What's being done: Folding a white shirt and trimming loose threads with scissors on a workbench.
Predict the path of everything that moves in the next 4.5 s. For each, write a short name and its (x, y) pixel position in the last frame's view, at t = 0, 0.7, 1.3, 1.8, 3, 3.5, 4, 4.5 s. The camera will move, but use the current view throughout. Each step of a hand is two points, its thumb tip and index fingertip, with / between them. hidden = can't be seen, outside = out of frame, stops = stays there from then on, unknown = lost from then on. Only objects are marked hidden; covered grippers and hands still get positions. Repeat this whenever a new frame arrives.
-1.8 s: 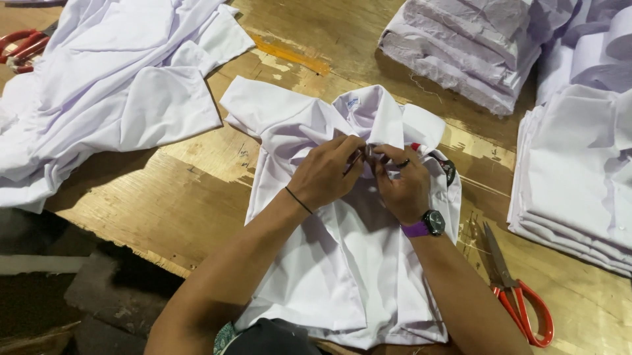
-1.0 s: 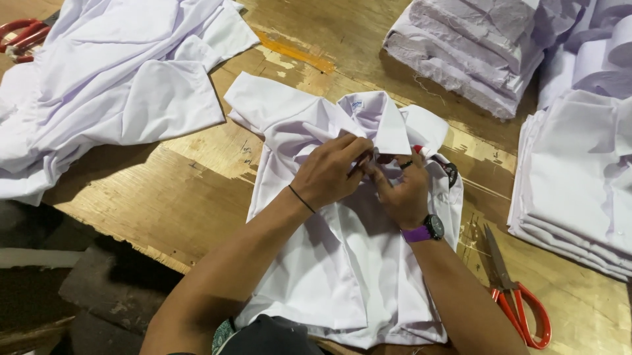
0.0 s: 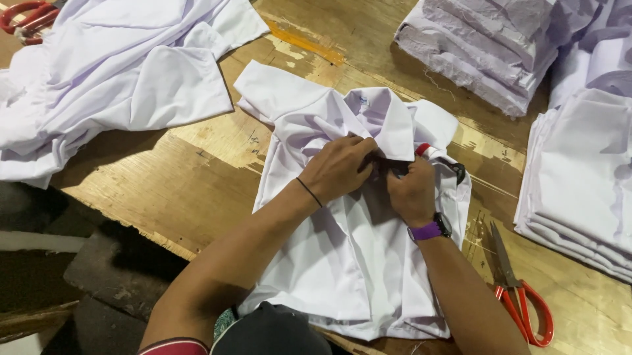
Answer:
left hand: (368, 164)/(370, 154) (371, 161)/(372, 154) (367, 159)/(372, 153) (369, 157)/(374, 156) (375, 155)/(381, 149) stops
right hand: (391, 165)/(395, 173) (381, 158)/(387, 161) (391, 171)/(388, 174) (383, 163)/(381, 161) (393, 166)/(391, 171) (396, 162)/(396, 177) (388, 157)/(387, 171) (395, 158)/(391, 168)

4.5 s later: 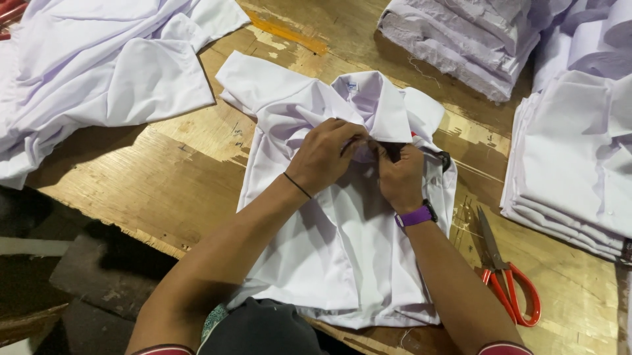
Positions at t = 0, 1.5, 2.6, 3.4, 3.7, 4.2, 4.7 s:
left hand: (358, 141)/(365, 134) (357, 126)/(356, 125) (356, 136)/(362, 129) (356, 136)/(363, 134) (362, 137)/(364, 125) (368, 145)/(360, 123) (359, 142)/(360, 129)
right hand: (381, 144)/(378, 155) (374, 143)/(368, 139) (364, 146)/(366, 142) (353, 145)/(362, 139) (357, 145)/(364, 138) (375, 132)/(377, 159) (358, 145)/(369, 147)

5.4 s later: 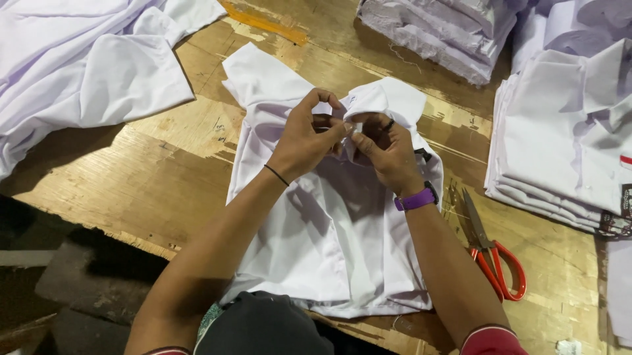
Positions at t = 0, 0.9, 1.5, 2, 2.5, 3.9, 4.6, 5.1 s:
left hand: (347, 127)/(341, 108) (352, 131)/(341, 98) (347, 135)/(342, 96) (349, 135)/(347, 88) (332, 125)/(330, 119) (345, 160)/(336, 150) (336, 155)/(341, 146) (336, 113)/(327, 101)
right hand: (349, 131)/(349, 118) (352, 132)/(363, 114) (355, 143)/(361, 123) (362, 143)/(368, 121) (413, 110)/(419, 94) (362, 171)/(366, 155) (360, 160)/(362, 148) (347, 166)/(361, 154)

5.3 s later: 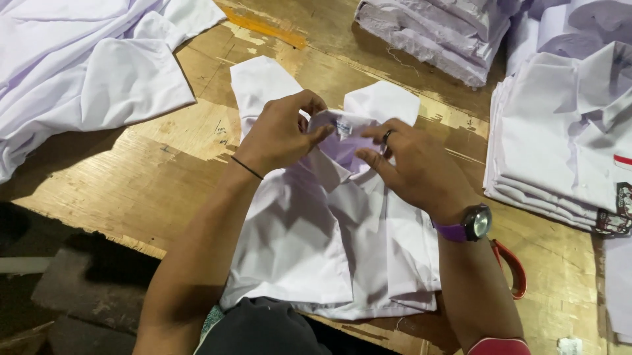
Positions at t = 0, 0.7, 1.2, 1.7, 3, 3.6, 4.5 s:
left hand: (327, 131)/(324, 113) (336, 128)/(338, 131) (330, 137)/(339, 133) (315, 137)/(322, 130) (305, 138)/(317, 127) (308, 140)/(314, 142) (325, 152)/(337, 126)
right hand: (359, 152)/(361, 139) (357, 143)/(359, 135) (363, 141)/(368, 135) (380, 135)/(373, 127) (400, 157)/(390, 129) (399, 161)/(384, 132) (387, 159)/(372, 126)

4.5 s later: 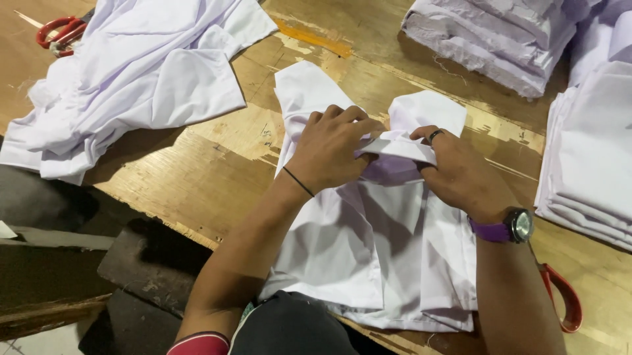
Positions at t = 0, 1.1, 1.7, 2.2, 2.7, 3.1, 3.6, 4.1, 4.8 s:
left hand: (365, 158)/(379, 132) (350, 148)/(396, 140) (387, 149)/(391, 152) (356, 123)/(367, 135) (360, 158)/(393, 143) (375, 159)/(394, 133) (390, 147)/(389, 149) (371, 124)/(374, 135) (382, 146)/(378, 142)
right hand: (428, 168)/(414, 134) (458, 172)/(422, 147) (417, 164)/(404, 144) (449, 155)/(421, 130) (457, 167)/(419, 134) (447, 162)/(420, 130) (413, 158)/(403, 143) (441, 151)/(412, 134) (449, 139)/(443, 111)

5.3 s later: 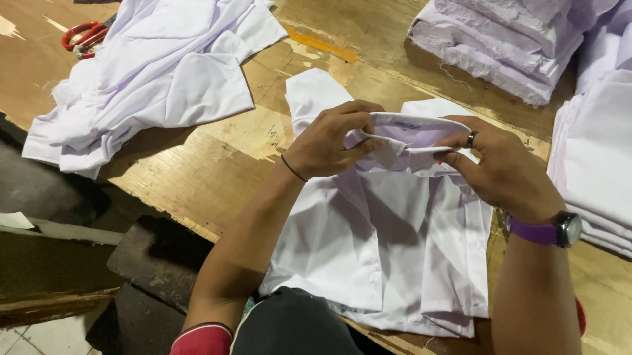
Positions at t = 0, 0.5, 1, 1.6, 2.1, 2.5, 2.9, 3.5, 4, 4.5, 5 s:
white short-sleeved collared shirt: (382, 207) (381, 208) (381, 209) (381, 210) (381, 209) (378, 210) (381, 208) (375, 183) (371, 200) (365, 198) (362, 203)
left hand: (380, 144)/(366, 139) (385, 150)/(371, 140) (386, 150)/(384, 143) (401, 170)/(395, 102) (383, 144)/(384, 108) (335, 145)/(340, 130) (333, 119)/(336, 118) (275, 62)/(274, 66) (287, 82)/(278, 81) (379, 133)/(401, 83) (382, 151)/(382, 152)
right hand: (441, 157)/(434, 148) (412, 164)/(416, 149) (398, 183)/(407, 159) (404, 172)/(408, 154) (420, 162)/(422, 137) (476, 165)/(457, 138) (454, 162)/(445, 146) (485, 116)/(486, 111) (436, 155)/(457, 135) (418, 161)/(421, 158) (422, 203)/(411, 201)

